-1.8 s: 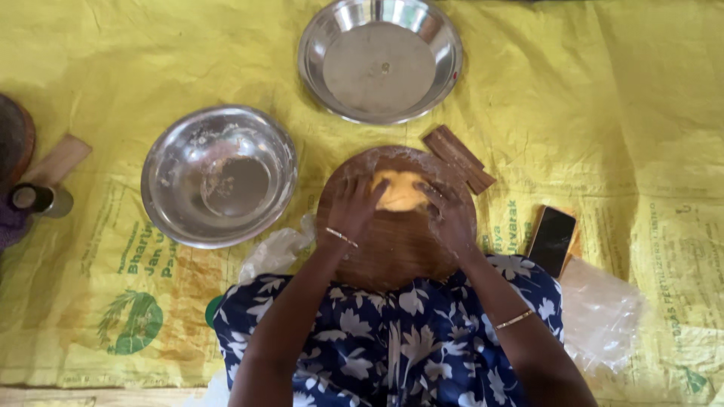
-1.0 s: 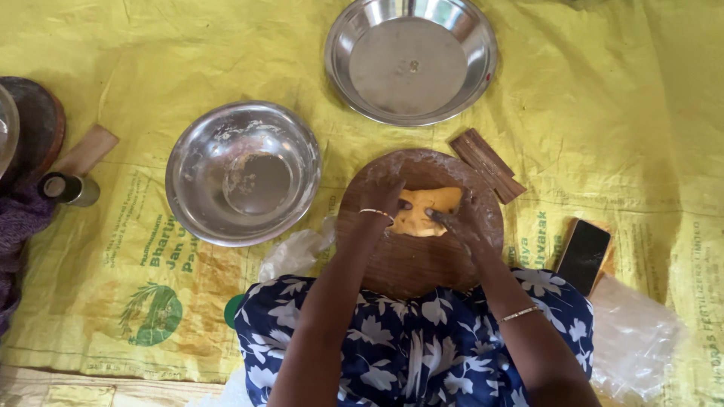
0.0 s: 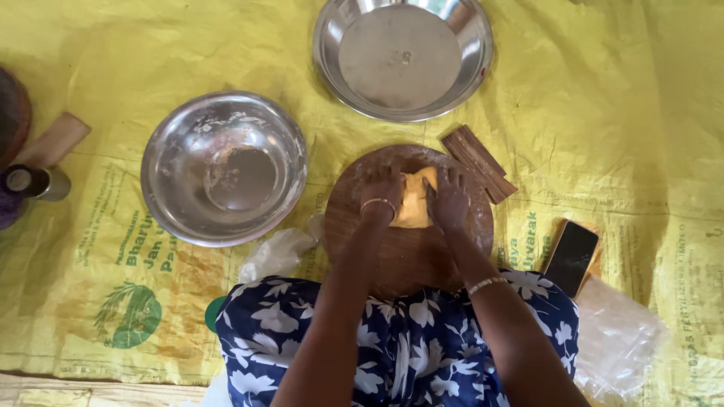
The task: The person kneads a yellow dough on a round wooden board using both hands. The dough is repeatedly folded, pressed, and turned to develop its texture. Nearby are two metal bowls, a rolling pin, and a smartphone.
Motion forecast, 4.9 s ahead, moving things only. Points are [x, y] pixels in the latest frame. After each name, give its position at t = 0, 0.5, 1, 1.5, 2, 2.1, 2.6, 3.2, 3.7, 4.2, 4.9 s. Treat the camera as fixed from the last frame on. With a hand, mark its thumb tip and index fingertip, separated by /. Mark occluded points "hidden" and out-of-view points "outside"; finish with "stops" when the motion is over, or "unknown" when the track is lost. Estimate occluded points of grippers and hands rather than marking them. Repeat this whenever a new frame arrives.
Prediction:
yellow dough: [414, 198] [414, 226] [402, 226] [397, 213] [390, 210] [391, 212] [410, 204] [407, 210] [407, 209] [402, 195] [405, 216]
left hand: [404, 176]/[396, 156] [402, 227]/[399, 207] [405, 216]/[412, 197] [399, 193]/[400, 185] [395, 195]/[395, 183] [395, 197]/[396, 185] [395, 211]/[413, 182] [400, 235]/[406, 210] [408, 211]/[402, 184] [398, 175]/[394, 168] [395, 241]/[396, 202]
right hand: [424, 182]/[439, 163] [434, 227]/[446, 204] [420, 250]/[417, 201] [413, 209]/[423, 182] [412, 209]/[428, 188] [414, 215]/[427, 189] [429, 215]/[435, 183] [420, 231]/[412, 203] [411, 217]/[410, 185] [408, 180]/[407, 158] [413, 240]/[409, 211]

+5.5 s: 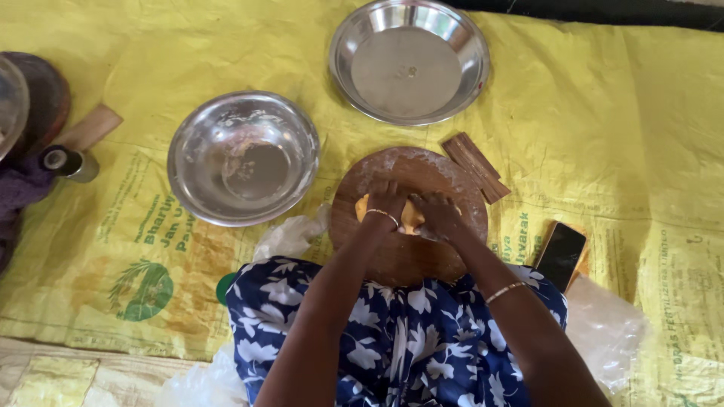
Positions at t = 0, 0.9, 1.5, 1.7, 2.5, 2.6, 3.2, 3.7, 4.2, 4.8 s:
left hand: [398, 229]/[404, 194] [393, 223]/[404, 197] [399, 232]/[408, 209] [405, 230]/[390, 196] [410, 242]/[394, 227] [410, 242]/[396, 227] [412, 232]/[395, 216] [415, 228]/[398, 213] [413, 235]/[395, 211] [402, 207]/[392, 202]
right hand: [416, 234]/[411, 194] [420, 224]/[417, 197] [454, 232]/[454, 219] [471, 227]/[478, 208] [422, 184]/[431, 166] [426, 174]/[431, 159] [418, 202]/[438, 172] [417, 202]/[428, 165] [426, 175]/[431, 151] [419, 214]/[415, 186]

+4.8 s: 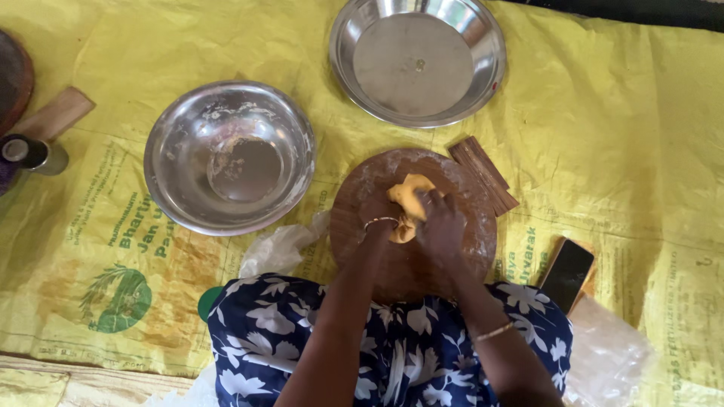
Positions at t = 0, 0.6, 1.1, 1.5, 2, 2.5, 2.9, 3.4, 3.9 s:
yellow dough: [409, 203] [407, 223] [409, 224] [404, 222] [408, 210] [409, 219] [412, 218] [411, 198] [410, 206]
left hand: [400, 207]/[391, 201] [391, 215]/[390, 189] [409, 216]/[397, 182] [413, 211]/[397, 179] [402, 189]/[396, 169] [412, 202]/[394, 185] [401, 238]/[398, 189] [397, 192]/[400, 167] [396, 205]/[396, 182]
right hand: [420, 221]/[418, 192] [401, 264]/[391, 250] [407, 245]/[398, 237] [412, 196]/[424, 185] [416, 167]/[418, 172] [410, 194]/[424, 179] [406, 229]/[435, 188] [412, 189]/[427, 169] [414, 207]/[435, 185]

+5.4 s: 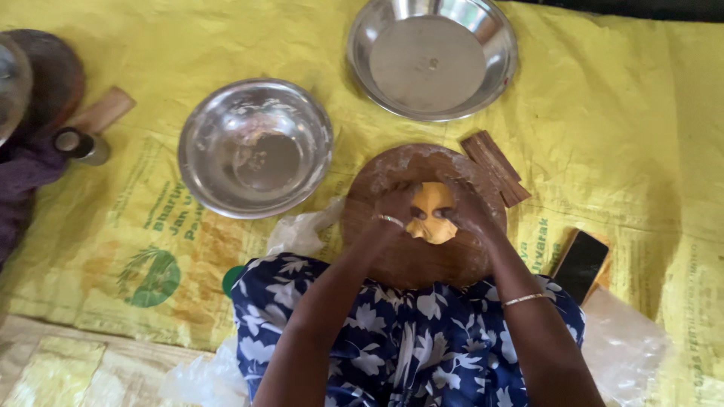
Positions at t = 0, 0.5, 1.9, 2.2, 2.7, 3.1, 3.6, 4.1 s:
yellow dough: [431, 211] [435, 206] [431, 192] [431, 191] [432, 220] [435, 209] [434, 218] [430, 218]
left hand: [423, 216]/[419, 183] [423, 188]/[418, 167] [416, 181]/[420, 158] [421, 175]/[418, 157] [417, 232]/[424, 200] [412, 208]/[426, 183] [424, 232]/[429, 226] [423, 214]/[416, 191]
right hand: [433, 213]/[447, 175] [433, 182]/[430, 161] [431, 177]/[439, 158] [436, 173]/[445, 155] [438, 242]/[442, 209] [442, 220]/[459, 192] [462, 229]/[454, 217] [432, 212]/[457, 186]

